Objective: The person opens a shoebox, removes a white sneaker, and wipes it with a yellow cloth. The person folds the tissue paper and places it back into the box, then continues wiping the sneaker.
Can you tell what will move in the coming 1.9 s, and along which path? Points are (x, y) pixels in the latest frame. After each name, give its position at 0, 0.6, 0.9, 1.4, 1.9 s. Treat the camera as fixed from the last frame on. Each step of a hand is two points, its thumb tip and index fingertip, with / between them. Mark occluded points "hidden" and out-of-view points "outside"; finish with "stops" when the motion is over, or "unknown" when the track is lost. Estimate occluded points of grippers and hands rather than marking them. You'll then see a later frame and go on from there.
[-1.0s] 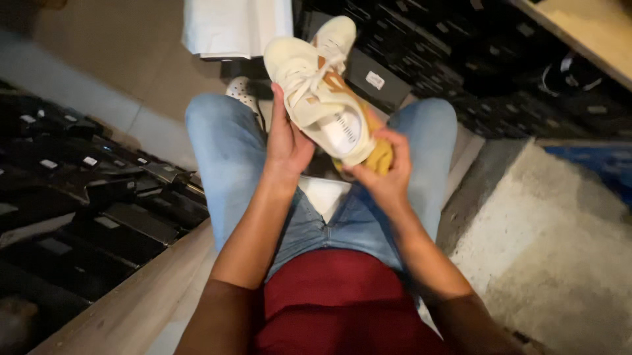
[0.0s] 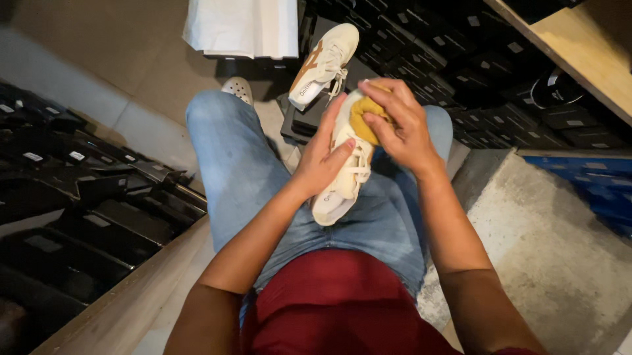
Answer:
white sneaker with brown stripes: (348, 160) (360, 167) (362, 165) (272, 76) (267, 80)
yellow cloth: (367, 118) (376, 113) (401, 110) (335, 112) (328, 106)
left hand: (352, 146)/(342, 101) (364, 152)/(347, 111) (364, 155)/(348, 118) (256, 68)/(237, 48) (250, 64)/(247, 57)
right hand: (364, 122)/(363, 90) (375, 112)/(374, 98) (414, 95)/(409, 97) (346, 105)/(341, 99) (341, 106)/(342, 107)

